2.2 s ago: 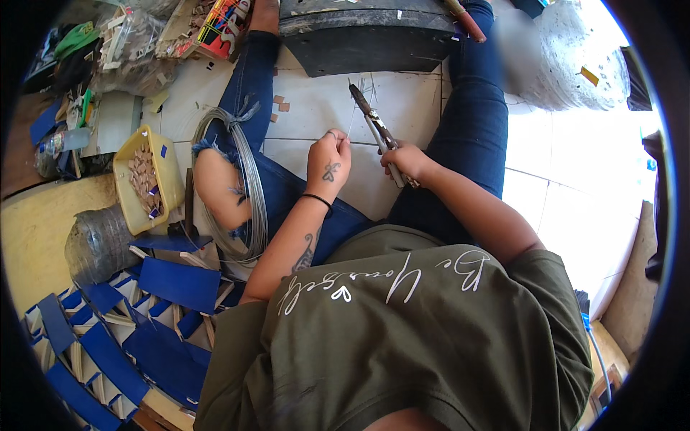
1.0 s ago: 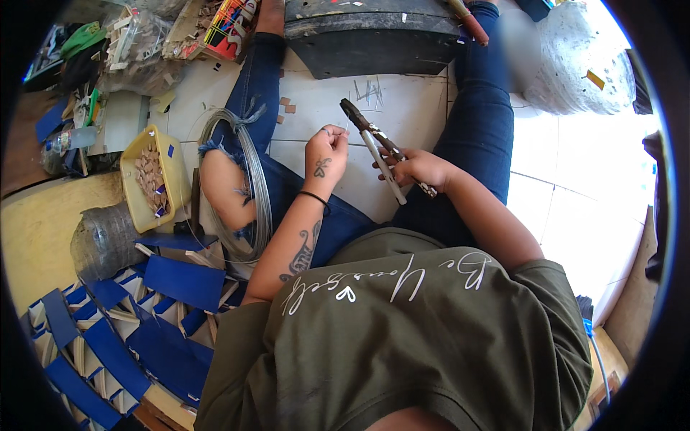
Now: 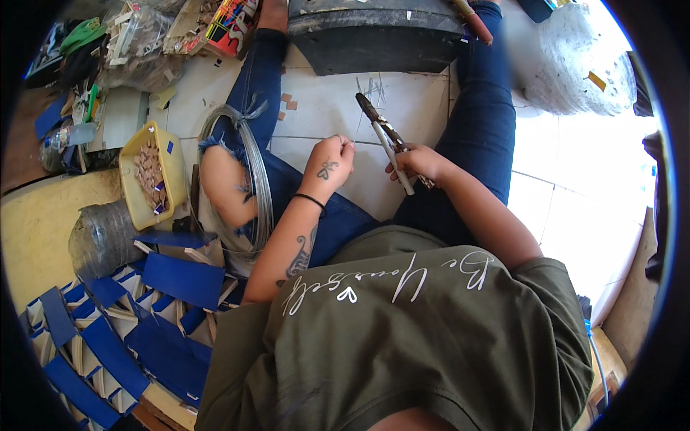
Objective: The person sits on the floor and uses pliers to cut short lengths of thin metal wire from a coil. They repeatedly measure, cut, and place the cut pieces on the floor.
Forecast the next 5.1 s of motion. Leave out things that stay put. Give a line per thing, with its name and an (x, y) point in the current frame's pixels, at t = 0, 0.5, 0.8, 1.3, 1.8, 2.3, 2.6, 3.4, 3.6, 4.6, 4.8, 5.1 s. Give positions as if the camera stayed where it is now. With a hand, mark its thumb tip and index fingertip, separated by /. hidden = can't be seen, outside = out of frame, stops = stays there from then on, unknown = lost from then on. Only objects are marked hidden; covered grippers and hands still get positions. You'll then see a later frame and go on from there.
left hand: (349, 145)/(351, 151) (352, 145)/(354, 149) (355, 143)/(357, 149) (346, 132)/(351, 139) (350, 133)/(354, 138) (349, 145)/(348, 150) (356, 142)/(357, 146) (345, 131)/(349, 136) (346, 130)/(351, 135) (356, 146)/(354, 151) (356, 144)/(354, 148) (350, 138)/(351, 142)
right hand: (396, 163)/(391, 162) (390, 163)/(389, 160) (391, 158)/(391, 157) (405, 176)/(386, 158) (399, 174)/(384, 170) (394, 166)/(392, 166) (388, 162)/(390, 164) (400, 172)/(382, 155) (400, 175)/(382, 153) (387, 164)/(387, 163) stops

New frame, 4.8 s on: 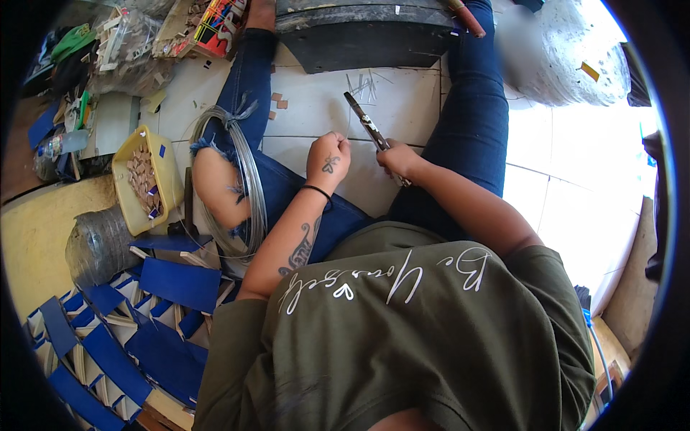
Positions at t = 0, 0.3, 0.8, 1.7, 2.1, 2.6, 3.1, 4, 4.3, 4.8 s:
thin metal wire strand: (347, 131) (343, 125) (342, 123) (349, 128) (340, 122) (342, 121) (342, 128) (339, 118) (344, 120) (344, 130)
left hand: (347, 141)/(345, 145) (341, 136)/(343, 140) (339, 132)/(343, 136) (345, 138)/(347, 142) (338, 131)/(340, 136) (340, 129)/(343, 134) (338, 135)/(339, 141) (337, 126)/(341, 133) (342, 127)/(343, 134) (341, 140)/(340, 145)
right hand: (378, 159)/(381, 157) (383, 159)/(378, 156) (390, 173)/(373, 158) (382, 159)/(383, 157) (389, 164)/(377, 155) (392, 176)/(372, 162) (384, 164)/(377, 160) (394, 173)/(374, 158) (391, 175)/(373, 164) (385, 160)/(381, 157)

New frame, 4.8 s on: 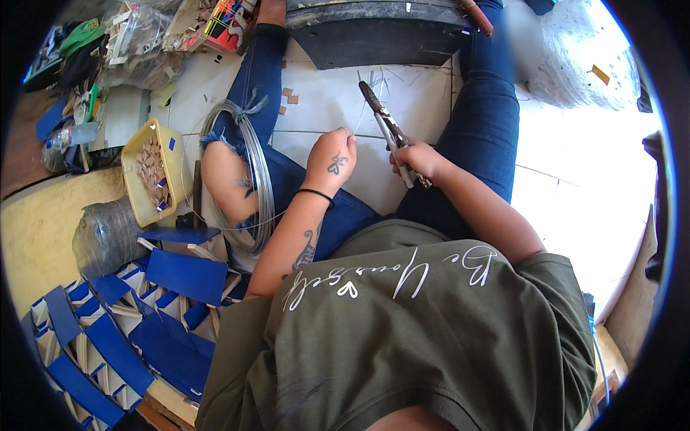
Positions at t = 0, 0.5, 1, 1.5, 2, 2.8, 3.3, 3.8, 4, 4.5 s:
left hand: (351, 137)/(350, 141) (355, 139)/(353, 143) (345, 130)/(348, 134) (353, 125)/(356, 127) (348, 137)/(347, 140) (351, 141)/(348, 142) (342, 132)/(344, 131) (349, 129)/(353, 127) stops
right hand: (394, 157)/(391, 155) (392, 157)/(394, 156) (402, 160)/(390, 148) (404, 174)/(383, 159) (401, 161)/(392, 158) (393, 153)/(394, 151) (405, 158)/(390, 148) (404, 170)/(385, 156) (400, 170)/(385, 162) (390, 168)/(384, 164)

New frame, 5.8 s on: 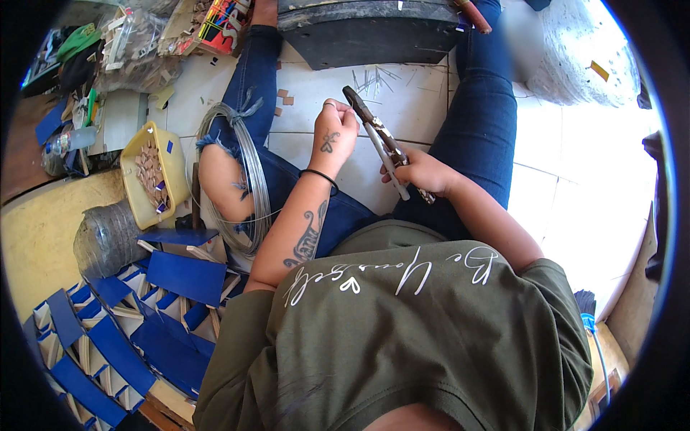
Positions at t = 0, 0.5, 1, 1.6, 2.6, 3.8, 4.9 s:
long-handled metal pliers: (379, 134) (382, 128) (391, 122) (359, 116) stops
thin metal wire strand: (350, 107) (349, 123) (341, 131) (138, 260) (241, 192) (290, 257) (283, 254)
left hand: (351, 109)/(349, 111) (347, 130)/(346, 134) (339, 137)/(335, 141) (140, 260)/(136, 248) (221, 196)/(218, 194) (252, 308)/(250, 301) (248, 277)/(267, 269)
right hand: (398, 177)/(383, 163) (394, 166)/(384, 158) (392, 151)/(396, 146) (361, 124)/(362, 94) (233, 103)/(240, 98) (292, 242)/(279, 237) (282, 261)/(290, 267)

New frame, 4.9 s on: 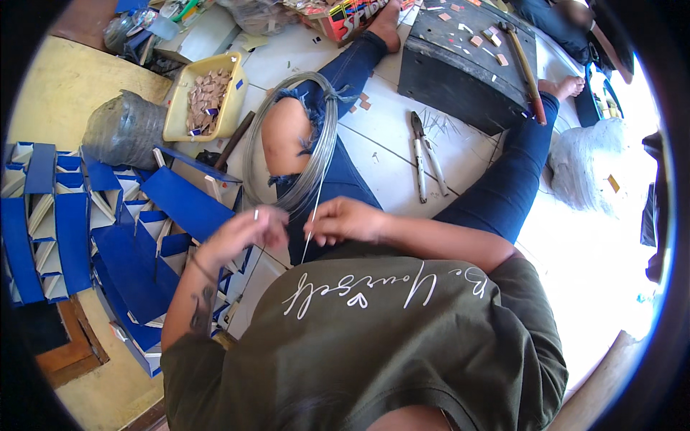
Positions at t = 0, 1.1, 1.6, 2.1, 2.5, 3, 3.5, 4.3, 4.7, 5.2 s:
long-handled metal pliers: (423, 149) (423, 148) (448, 166) (447, 164) (442, 155) (437, 160) (437, 156) (432, 163) (426, 165) (427, 168)
thin metal wire strand: (313, 219) (365, 203) (381, 180) (378, 190) (378, 191) (378, 192) (378, 191) (380, 195) (369, 208) (372, 205)
left hand: (270, 222)/(289, 226) (391, 163)/(398, 171) (413, 135)/(419, 143) (416, 144)/(422, 152) (415, 145)/(420, 153) (416, 148)/(422, 155) (415, 148)/(420, 156) (417, 147)/(422, 155) (401, 164)/(402, 172) (402, 162)/(403, 170)
right hand: (310, 224)/(312, 235) (413, 171)/(438, 156) (443, 195)/(442, 181) (452, 211)/(435, 185) (448, 203)/(434, 178) (444, 205)/(430, 183) (437, 199)/(430, 183) (425, 200)/(420, 192) (422, 197)/(420, 200) (421, 191)/(419, 197)

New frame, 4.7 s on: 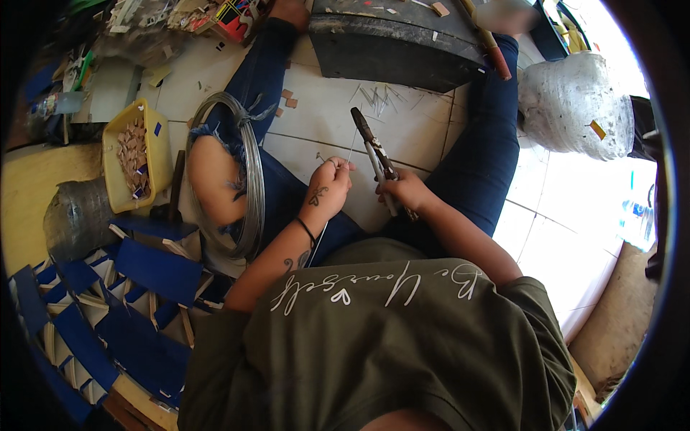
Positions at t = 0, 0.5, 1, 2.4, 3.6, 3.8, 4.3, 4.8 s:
long-handled metal pliers: (376, 154) (378, 151) (384, 140) (383, 145) (378, 150) (377, 150) (382, 144) (385, 140)
thin metal wire strand: (328, 220) (331, 209) (327, 200) (334, 209) (330, 195) (331, 196) (339, 209) (334, 201)
left hand: (348, 162)/(352, 167) (350, 154)/(353, 160) (345, 143)/(350, 147) (354, 152)/(358, 160) (352, 139)/(358, 146) (350, 141)/(357, 149) (354, 155)/(357, 162) (349, 149)/(355, 156)
right hand: (381, 186)/(381, 188) (380, 176)/(380, 181) (390, 176)/(381, 168) (383, 171)/(384, 169) (394, 188)/(379, 182) (385, 182)/(380, 184) (382, 172)/(384, 169) (387, 171)/(382, 162)

